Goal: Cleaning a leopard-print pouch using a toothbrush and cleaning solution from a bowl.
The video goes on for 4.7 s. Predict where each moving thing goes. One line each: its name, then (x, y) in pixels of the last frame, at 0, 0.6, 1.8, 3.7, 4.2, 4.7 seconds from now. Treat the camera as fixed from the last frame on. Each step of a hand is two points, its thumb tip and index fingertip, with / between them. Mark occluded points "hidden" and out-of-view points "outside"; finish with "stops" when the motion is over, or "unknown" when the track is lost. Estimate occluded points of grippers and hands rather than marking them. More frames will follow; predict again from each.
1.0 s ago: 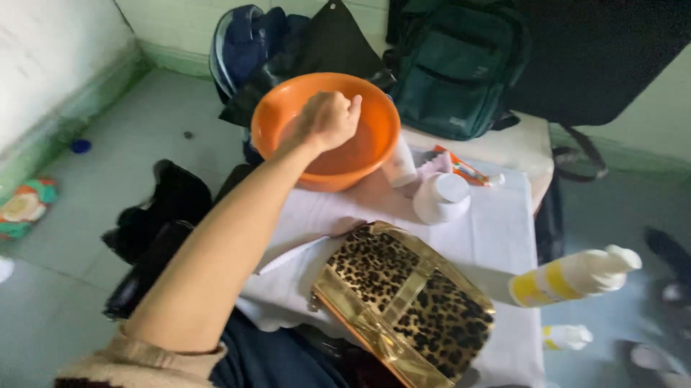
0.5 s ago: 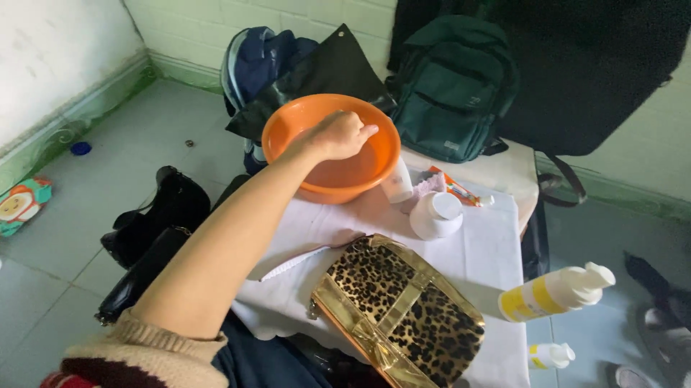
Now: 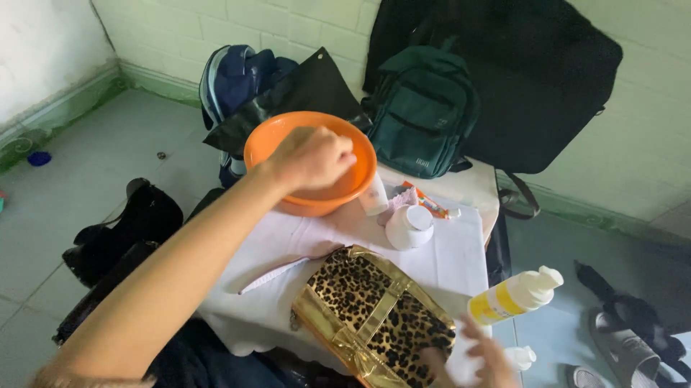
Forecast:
leopard-print pouch with gold trim: (375, 318) (380, 312) (388, 307) (383, 295) stops
pink and white toothbrush: (283, 268) (283, 268) (283, 268) (283, 268) (302, 251) (313, 238)
left hand: (349, 155)/(332, 162) (364, 239)/(363, 239) (335, 337)/(340, 304) (293, 264)/(291, 231) (294, 275)/(289, 260) (302, 261)/(294, 247)
right hand: (426, 359)/(461, 324) (446, 337)/(451, 325) (411, 382)/(423, 341) unknown

